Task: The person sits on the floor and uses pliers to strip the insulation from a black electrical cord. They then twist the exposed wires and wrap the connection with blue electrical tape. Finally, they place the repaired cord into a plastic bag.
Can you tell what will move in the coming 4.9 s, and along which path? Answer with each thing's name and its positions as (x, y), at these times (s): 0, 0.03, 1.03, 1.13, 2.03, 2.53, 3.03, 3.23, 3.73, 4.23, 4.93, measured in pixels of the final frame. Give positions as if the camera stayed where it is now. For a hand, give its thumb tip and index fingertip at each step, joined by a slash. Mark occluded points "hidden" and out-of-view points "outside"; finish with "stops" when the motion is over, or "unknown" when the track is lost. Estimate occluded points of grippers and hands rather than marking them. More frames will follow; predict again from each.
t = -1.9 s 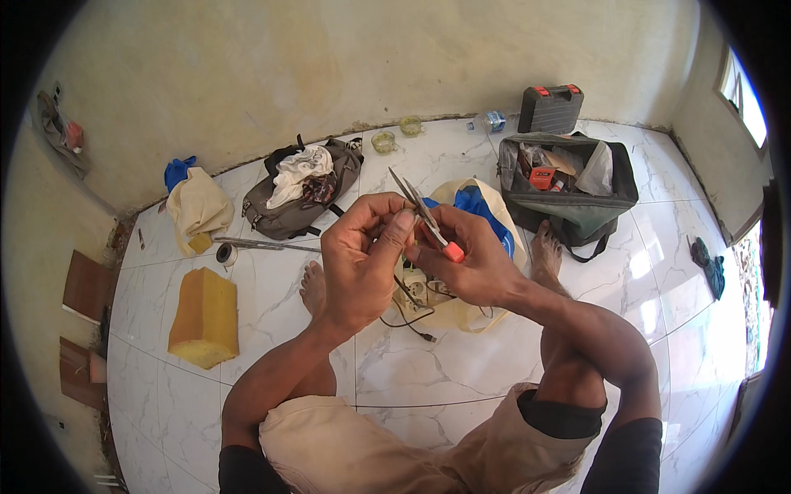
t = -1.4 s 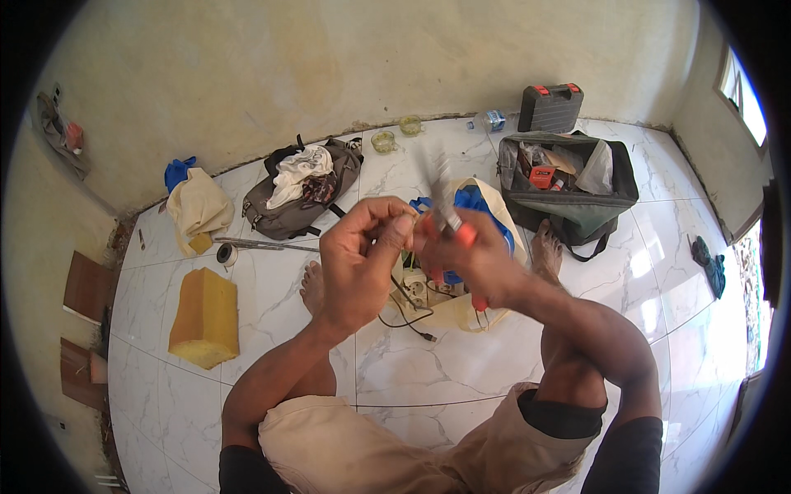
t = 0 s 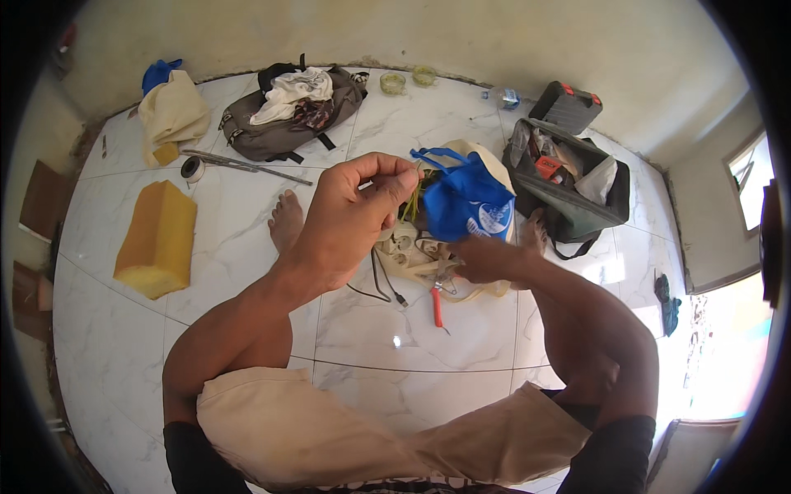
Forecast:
black electrical cord: (374, 262) (379, 261) (397, 274) (397, 275) (401, 276) (403, 278) (406, 280) (408, 280) (408, 281) (409, 278) (422, 255)
left hand: (415, 178)/(418, 181) (421, 180)/(424, 184) (452, 202)/(455, 205) (453, 204)/(456, 206) (463, 205)/(463, 209) (465, 210)/(465, 213) (465, 198)/(459, 198) (466, 200)/(460, 202) (469, 206)/(465, 209) (468, 199)/(464, 203) (467, 204)/(460, 204)
right hand: (456, 271)/(456, 254) (458, 262)/(456, 246) (488, 221)/(483, 200) (487, 230)/(484, 209) (495, 224)/(496, 199) (492, 228)/(489, 211) (497, 200)/(494, 193) (499, 204)/(502, 191) (492, 224)/(496, 209) (499, 209)/(499, 191) (499, 210)/(503, 185)

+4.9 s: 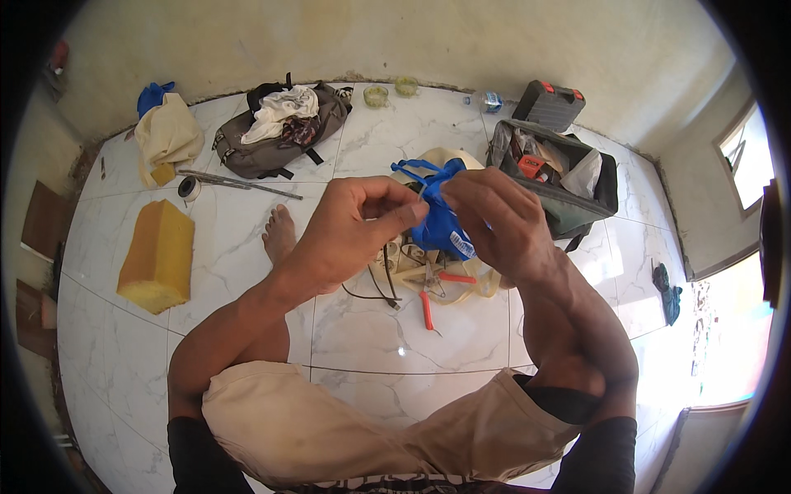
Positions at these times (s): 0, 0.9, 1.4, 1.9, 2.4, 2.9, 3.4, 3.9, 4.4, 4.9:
black electrical cord: (386, 262) (394, 247) (392, 260) (388, 256) (393, 262) (390, 254) (376, 257) (381, 255) (392, 246) (411, 255)
left hand: (424, 211)/(420, 212) (414, 186)/(415, 185) (417, 190)/(414, 193) (416, 192)/(417, 196) (421, 191)/(419, 194) (419, 193)/(420, 196) (415, 187)/(416, 186) (409, 179)/(420, 181) (415, 195)/(417, 181) (422, 200)/(423, 199)
right hand: (458, 214)/(455, 190) (446, 218)/(442, 193) (443, 201)/(434, 201) (455, 226)/(441, 194) (447, 184)/(440, 209) (455, 225)/(441, 193) (446, 217)/(442, 196) (447, 188)/(449, 193) (448, 191)/(453, 165) (445, 198)/(446, 184)

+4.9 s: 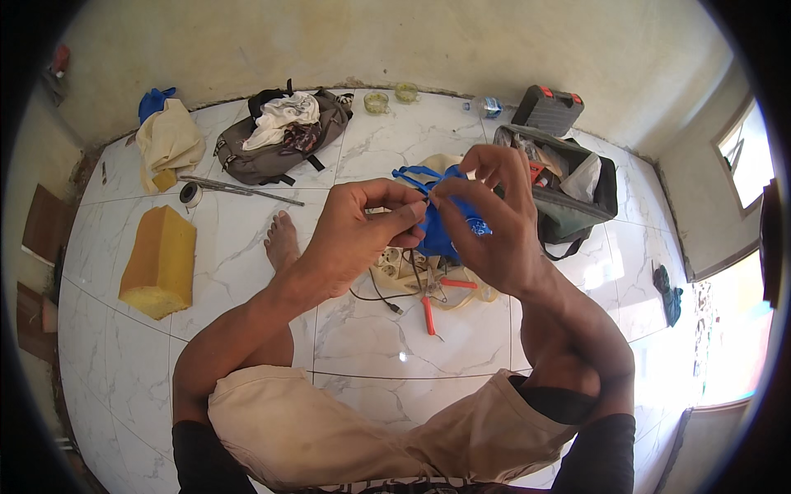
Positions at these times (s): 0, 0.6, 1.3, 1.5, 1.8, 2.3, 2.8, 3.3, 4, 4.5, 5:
black electrical cord: (413, 262) (395, 284) (413, 280) (416, 277) (413, 277) (417, 275) (417, 272) (415, 272) (416, 274) (408, 247) (408, 247)
left hand: (423, 207)/(424, 206) (415, 189)/(424, 183) (411, 195)/(423, 185) (413, 198)/(424, 184) (412, 196)/(423, 181) (406, 194)/(413, 182) (418, 195)/(421, 190) (420, 198)/(424, 195) (416, 187)/(425, 183) (411, 184)/(412, 183) (415, 192)/(414, 189)
right hand: (446, 205)/(447, 192) (441, 225)/(440, 207) (450, 187)/(439, 186) (453, 184)/(444, 189) (446, 191)/(436, 196) (439, 204)/(444, 184) (439, 202)/(439, 196) (442, 204)/(437, 198) (442, 206)/(432, 194) (453, 202)/(458, 184) (455, 227)/(449, 193)

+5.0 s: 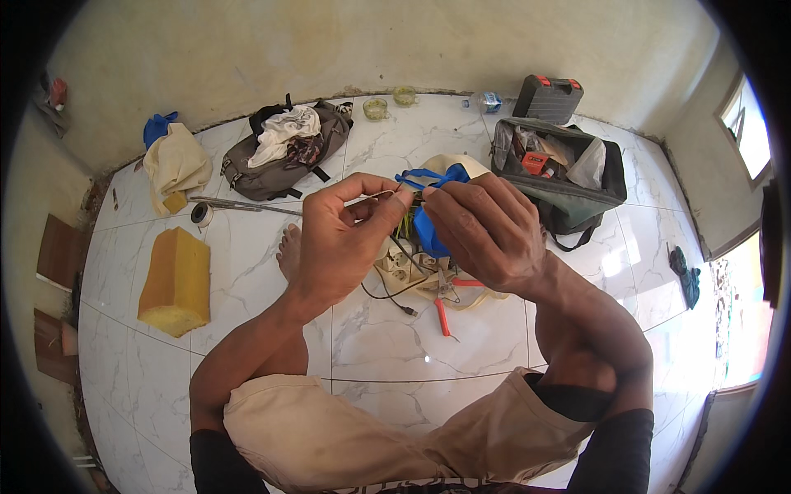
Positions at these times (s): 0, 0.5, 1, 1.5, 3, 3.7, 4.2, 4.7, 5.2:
black electrical cord: (404, 252) (402, 256) (400, 255) (400, 265) (399, 266) (385, 273) (374, 284) stops
left hand: (405, 198)/(406, 194) (409, 204)/(408, 200) (411, 202)/(409, 203) (410, 208)/(412, 210) (412, 206)/(415, 210) (419, 215)/(424, 225) (418, 223)/(416, 227) (420, 228)/(417, 230) (422, 230)/(421, 230)
right hand: (451, 228)/(439, 195) (436, 222)/(435, 208) (445, 219)/(438, 193) (450, 233)/(438, 211) (451, 231)/(447, 216) (458, 223)/(450, 207) (446, 234)/(440, 227) (450, 232)/(445, 210) (444, 236)/(444, 227)

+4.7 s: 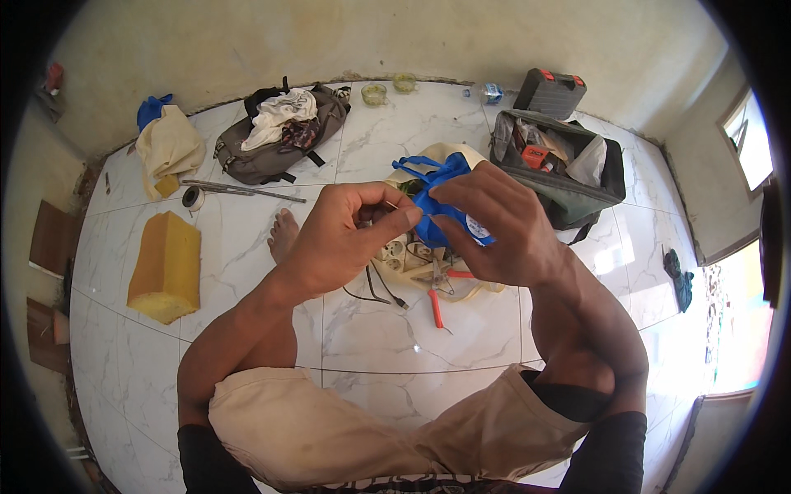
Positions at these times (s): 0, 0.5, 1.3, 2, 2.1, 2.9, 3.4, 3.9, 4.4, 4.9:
black electrical cord: (370, 274) (371, 275) (372, 269) (373, 280) (373, 277) (379, 264) (386, 257) (375, 217) (380, 250) (391, 261)
left hand: (418, 217)/(415, 220) (420, 220)/(419, 219) (415, 207)/(418, 212) (418, 218)/(418, 218) (416, 217)/(416, 216) (413, 207)/(424, 218) (418, 214)/(414, 167) (413, 212)/(423, 175) (406, 187)/(402, 186) (418, 198)/(415, 196)
right hand: (450, 222)/(446, 200) (444, 226)/(444, 217) (459, 217)/(446, 199) (442, 210)/(445, 224) (442, 204)/(444, 225) (462, 228)/(449, 210) (459, 202)/(458, 184) (452, 188)/(448, 183) (451, 212)/(451, 191) (458, 223)/(448, 195)

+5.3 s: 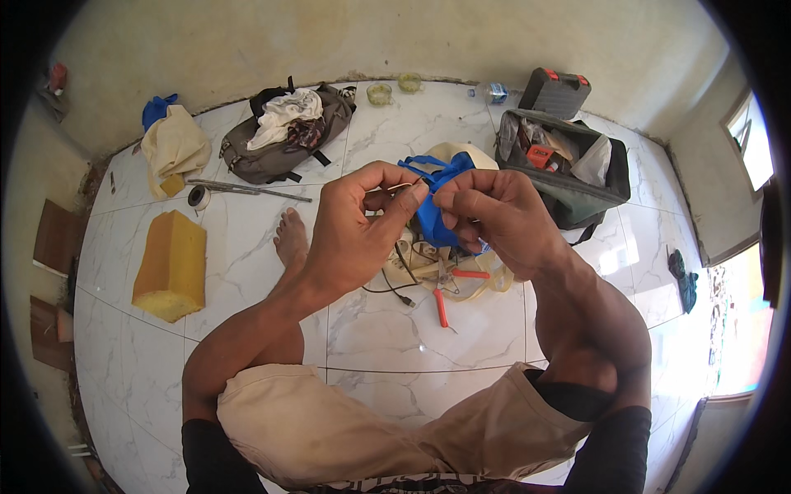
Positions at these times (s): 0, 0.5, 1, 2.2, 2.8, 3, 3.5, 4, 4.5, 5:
black electrical cord: (402, 257) (397, 256) (408, 262) (400, 255) (395, 258) (383, 267) (380, 279) (396, 246) (391, 246) (377, 273)
left hand: (424, 192)/(419, 191) (422, 186)/(418, 189) (428, 194)/(424, 197) (412, 179)/(411, 188) (412, 188)/(413, 199) (409, 202)/(412, 216) (419, 213)/(419, 229) (420, 200)/(429, 205) (418, 203)/(425, 204) (429, 211)/(425, 212)
right hand: (450, 197)/(440, 210) (456, 217)/(446, 191) (447, 210)/(452, 199) (449, 208)/(447, 195) (450, 201)/(450, 186) (456, 207)/(448, 184) (454, 229)/(448, 219) (478, 158)/(471, 162) (468, 168)/(458, 159) (443, 208)/(439, 209)

